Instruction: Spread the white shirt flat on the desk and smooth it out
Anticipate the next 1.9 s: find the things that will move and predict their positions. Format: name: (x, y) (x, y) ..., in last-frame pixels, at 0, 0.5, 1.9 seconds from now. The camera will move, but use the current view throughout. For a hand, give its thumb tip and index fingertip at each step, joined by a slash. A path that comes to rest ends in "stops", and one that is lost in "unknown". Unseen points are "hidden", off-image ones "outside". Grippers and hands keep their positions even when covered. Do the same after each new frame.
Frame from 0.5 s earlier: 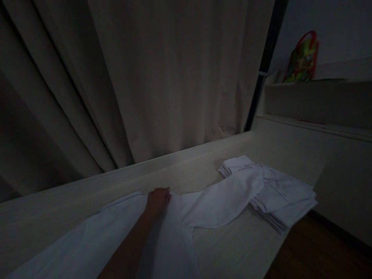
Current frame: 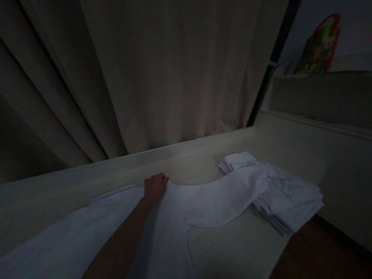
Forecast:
white long-sleeved shirt: (154, 231) (142, 215) (124, 246)
left hand: (168, 178)/(165, 181) (179, 231)/(178, 218) (189, 259)/(183, 234)

